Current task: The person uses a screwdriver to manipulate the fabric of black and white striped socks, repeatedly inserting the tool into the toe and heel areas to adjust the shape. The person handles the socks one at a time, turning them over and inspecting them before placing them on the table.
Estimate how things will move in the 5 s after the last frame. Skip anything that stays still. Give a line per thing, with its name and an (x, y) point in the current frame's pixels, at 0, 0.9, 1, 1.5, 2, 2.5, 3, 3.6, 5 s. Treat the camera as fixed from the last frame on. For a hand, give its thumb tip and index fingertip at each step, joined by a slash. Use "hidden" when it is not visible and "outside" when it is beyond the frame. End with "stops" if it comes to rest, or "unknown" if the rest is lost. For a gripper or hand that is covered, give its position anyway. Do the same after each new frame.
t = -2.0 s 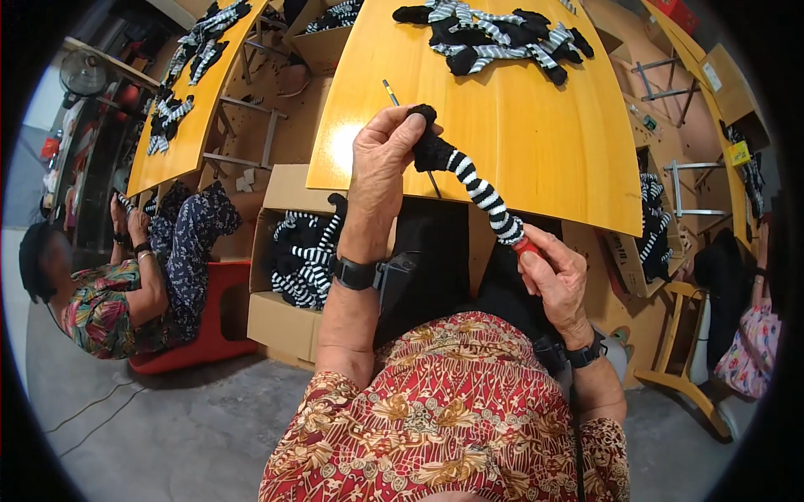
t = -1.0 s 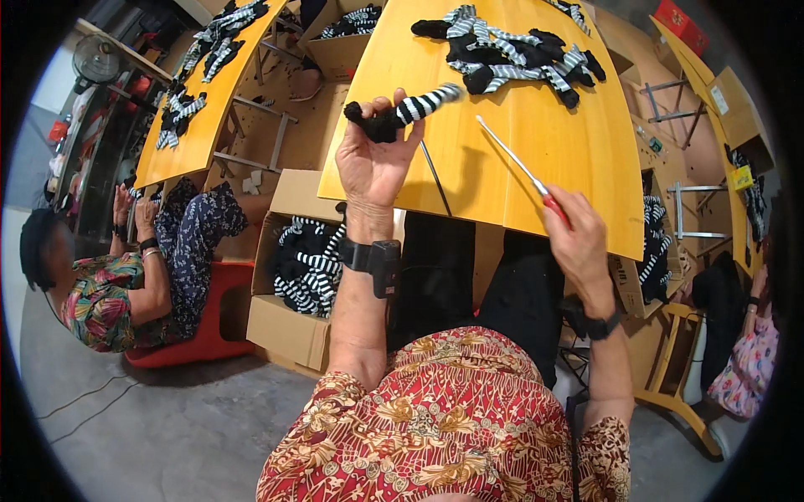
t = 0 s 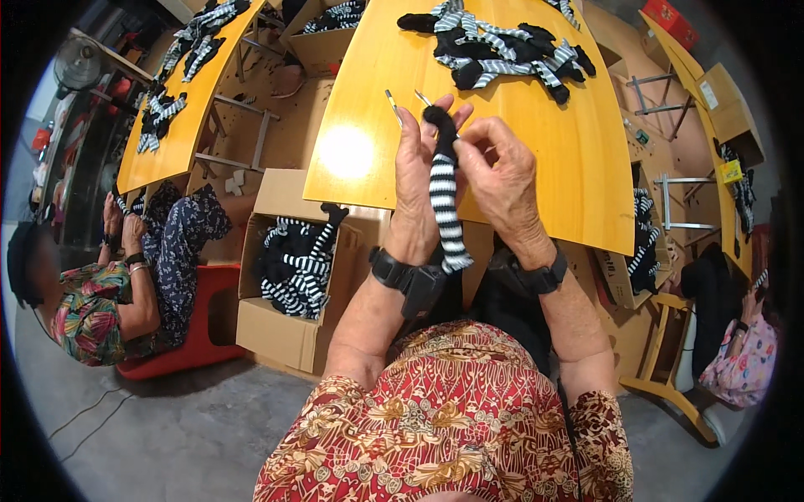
black and white striped sock: (443, 182) (467, 169) (465, 170) (498, 173) (454, 193) (423, 184) (383, 168) (405, 167) (469, 180)
red-handled screwdriver: (455, 134) (455, 134) (455, 134) (455, 134) (455, 134) (466, 148) (521, 225) (500, 260) (524, 265)
left hand: (394, 111)/(450, 101) (469, 153)/(471, 144) (468, 154)/(471, 146) (483, 232)/(488, 206) (433, 149)/(461, 141) (394, 150)/(417, 142) (357, 135)/(368, 131) (370, 129)/(385, 116) (442, 150)/(465, 138)
right hand: (463, 148)/(470, 145) (494, 144)/(491, 145) (483, 155)/(482, 148) (509, 137)/(504, 140) (455, 186)/(452, 178) (485, 171)/(487, 147) (549, 261)/(542, 230) (524, 295)/(523, 258) (524, 275)/(523, 239)

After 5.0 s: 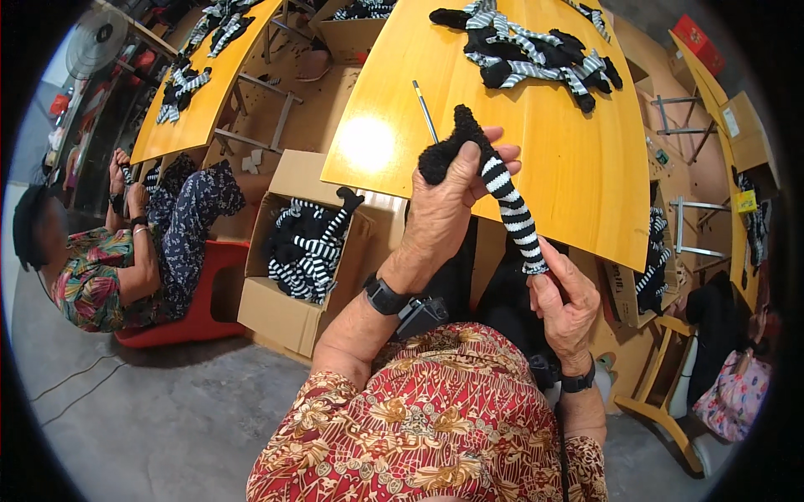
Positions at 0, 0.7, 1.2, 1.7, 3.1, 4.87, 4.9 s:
black and white striped sock: (492, 176) (486, 173) (497, 165) (511, 167) hidden (332, 232) (332, 232)
red-handled screwdriver: (538, 269) (529, 273) (529, 264) (534, 258) (496, 139) stops
black and white striped sock: hidden hidden hidden hidden (594, 71) (557, 204) (557, 204)
left hand: (468, 142)/(492, 134) (446, 136)/(459, 119) (432, 134)/(454, 111) (408, 130)/(461, 114) (287, 190)/(280, 186) (530, 232)/(531, 223) (528, 228)/(529, 221)
right hand: (537, 278)/(539, 241) (526, 281)/(531, 243) (525, 274)/(533, 234) (535, 267)/(540, 233) (571, 99)/(580, 86) (561, 238)/(557, 227) (567, 231)/(562, 219)

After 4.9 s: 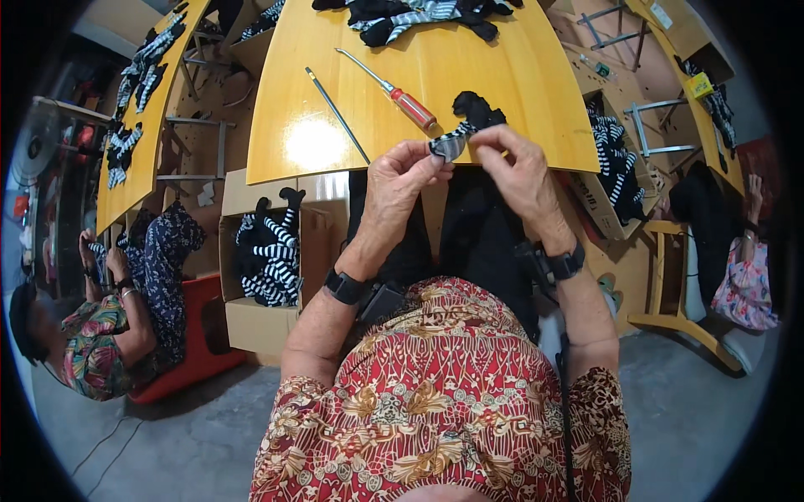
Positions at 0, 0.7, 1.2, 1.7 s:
black and white striped sock: (465, 127) (471, 132) (492, 151) (504, 164)
left hand: (439, 159)/(441, 153) (458, 165)/(460, 159) (468, 166)/(471, 160) (494, 208)/(499, 199)
right hand: (486, 150)/(478, 141) (474, 168)/(480, 156) (494, 178)/(494, 169) (515, 203)/(514, 189)

